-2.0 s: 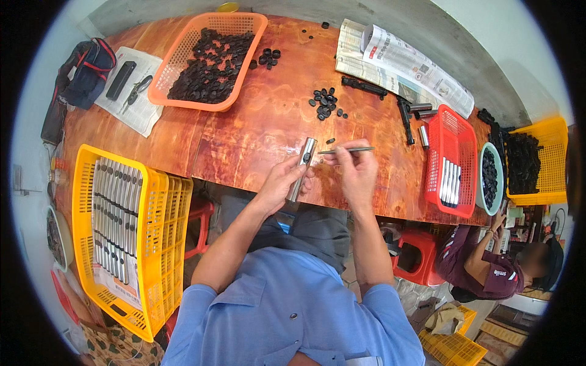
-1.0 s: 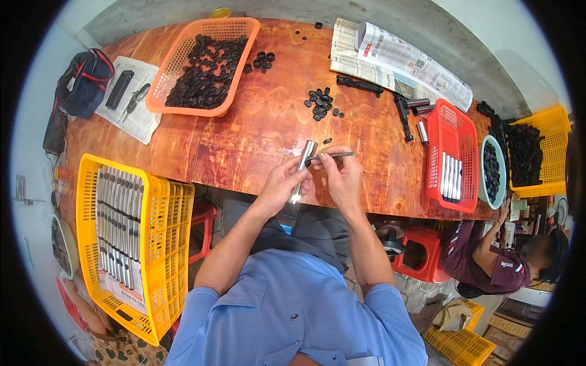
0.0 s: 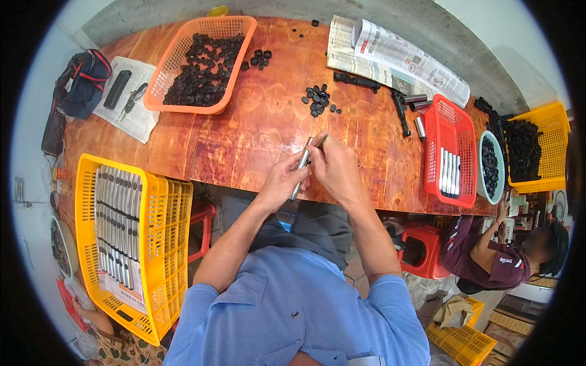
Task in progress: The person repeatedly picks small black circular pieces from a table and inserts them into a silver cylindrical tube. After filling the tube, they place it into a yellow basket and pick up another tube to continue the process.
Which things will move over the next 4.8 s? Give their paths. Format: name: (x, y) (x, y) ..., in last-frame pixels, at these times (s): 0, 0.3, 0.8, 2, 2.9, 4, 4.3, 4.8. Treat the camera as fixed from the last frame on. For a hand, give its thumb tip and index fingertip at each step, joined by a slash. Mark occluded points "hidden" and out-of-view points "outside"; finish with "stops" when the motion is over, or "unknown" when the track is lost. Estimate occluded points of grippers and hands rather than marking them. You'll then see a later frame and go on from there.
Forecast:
thin metal pick tool: (318, 145) (367, 146) (396, 149) (324, 153) (310, 146) (412, 153) stops
right hand: (313, 147)/(318, 146) (360, 145)/(360, 144) (390, 149)/(391, 148) (322, 152)/(320, 150) (311, 155)/(313, 145) (369, 141)/(371, 135) (326, 138)/(326, 131) (332, 144)/(330, 135)

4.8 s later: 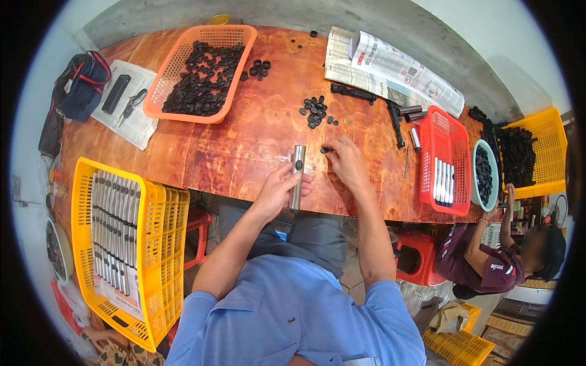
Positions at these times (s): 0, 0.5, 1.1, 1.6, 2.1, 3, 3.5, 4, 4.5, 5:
silver cylindrical tube: (297, 177) (297, 177) (297, 177) (299, 178) (294, 193) (304, 204) (307, 172) stops
black oval button piece: (324, 150) (331, 155) (327, 157) (305, 168) hidden hidden hidden hidden hidden hidden
left hand: (299, 172)/(305, 166) (299, 173)/(304, 168) (295, 170)/(306, 167) (299, 174)/(306, 165) (293, 180)/(305, 183) (307, 192)/(315, 197) (308, 178)/(310, 162) (306, 174)/(309, 158) (309, 178)/(312, 164) (309, 177)/(309, 164)
right hand: (328, 154)/(327, 145) (329, 157)/(333, 146) (330, 161)/(332, 153) (308, 175)/(309, 164) (306, 184)/(307, 171) (321, 174)/(319, 161) (328, 161)/(324, 155) (327, 164)/(324, 155) (327, 173)/(328, 163) (319, 141)/(332, 128)

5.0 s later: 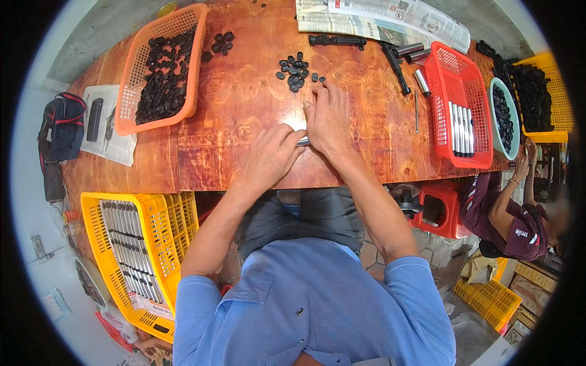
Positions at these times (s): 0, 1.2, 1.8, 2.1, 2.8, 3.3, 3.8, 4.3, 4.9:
silver cylindrical tube: (299, 142) (301, 145) (277, 144) (274, 154) (279, 156) (275, 150) (286, 142) (290, 146) (289, 150)
black oval button piece: hidden hidden (281, 132) hidden hidden hidden hidden hidden (292, 143)
left hand: (302, 150)/(300, 136) (300, 154)/(298, 141) (273, 129)/(283, 125) (269, 134)/(286, 139) (274, 136)/(289, 136) (273, 131)/(284, 136) (290, 142)/(284, 119) (293, 145)/(289, 125) (293, 149)/(291, 127)
right hand: (306, 105)/(318, 87) (307, 113)/(317, 89) (327, 99)/(327, 97) (321, 103)/(321, 102) (317, 107)/(319, 105) (316, 106)/(317, 104) (296, 133)/(295, 128) (300, 133)/(298, 134) (306, 139)/(304, 136)

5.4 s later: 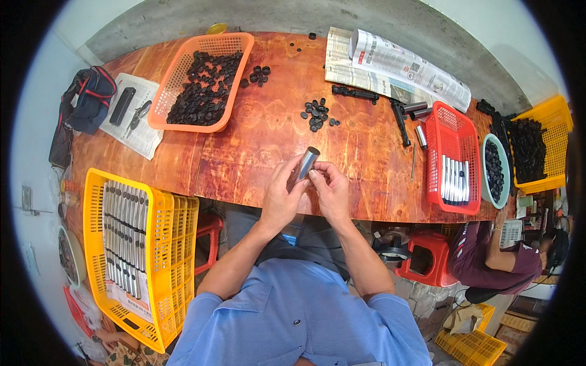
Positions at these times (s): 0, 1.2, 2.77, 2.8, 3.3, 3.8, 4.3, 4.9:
silver cylindrical tube: (301, 176) (291, 181) (301, 209) (301, 210) (307, 203) (308, 173) stops
left hand: (303, 181)/(297, 156) (292, 177)/(295, 165) (304, 186)/(315, 200) (307, 188)/(318, 202) (313, 190)/(321, 198) (313, 181)/(312, 162) (311, 178)/(314, 163) (312, 181)/(314, 168)
right hand: (311, 169)/(310, 164) (334, 128)/(336, 116) (314, 183)/(315, 172) (314, 183)/(313, 175) (323, 177)/(320, 169) (329, 161)/(325, 153) (330, 166)/(326, 161) (329, 174)/(328, 169)

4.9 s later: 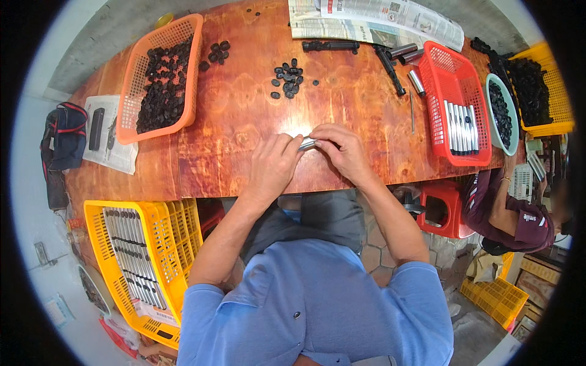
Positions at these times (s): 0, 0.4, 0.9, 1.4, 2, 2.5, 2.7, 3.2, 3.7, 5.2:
silver cylindrical tube: (299, 146) (299, 146) (299, 150) (301, 147) (297, 144) (297, 150) (297, 150) (296, 150) (276, 148) (267, 207)
black oval button piece: hidden hidden hidden hidden hidden hidden hidden hidden (273, 133) (259, 196)
left hand: (301, 153)/(299, 138) (300, 153)/(299, 137) (299, 158)/(300, 142) (299, 154)/(299, 141) (299, 153)/(296, 138) (300, 155)/(298, 141) (299, 156)/(297, 143) (298, 156)/(297, 141) (263, 130)/(280, 131) (240, 189)/(278, 181)
right hand: (318, 142)/(315, 136) (300, 109)/(308, 101) (303, 113)/(313, 96) (302, 112)/(314, 90) (297, 109)/(313, 89) (293, 114)/(313, 91) (294, 115)/(312, 91) (295, 111)/(311, 87) (320, 93)/(321, 89) (324, 83)/(323, 85)

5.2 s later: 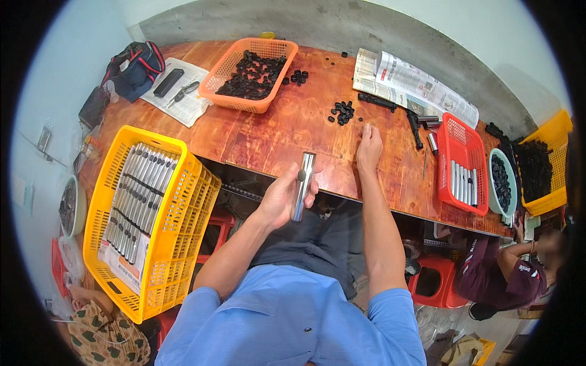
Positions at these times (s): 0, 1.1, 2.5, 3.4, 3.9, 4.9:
silver cylindrical tube: (303, 187) (301, 161) (342, 140) (330, 137) (335, 140) (349, 148)
black oval button piece: (301, 175) (299, 151) hidden hidden hidden hidden
left hand: (291, 162)/(319, 170) (292, 142)/(314, 146) (351, 136)/(345, 124) (329, 117)/(340, 129) (336, 121)/(345, 137) (357, 160)/(358, 143)
right hand: (367, 124)/(365, 129) (369, 135)/(367, 137) (353, 133)/(350, 133) (360, 122)/(355, 129) stops

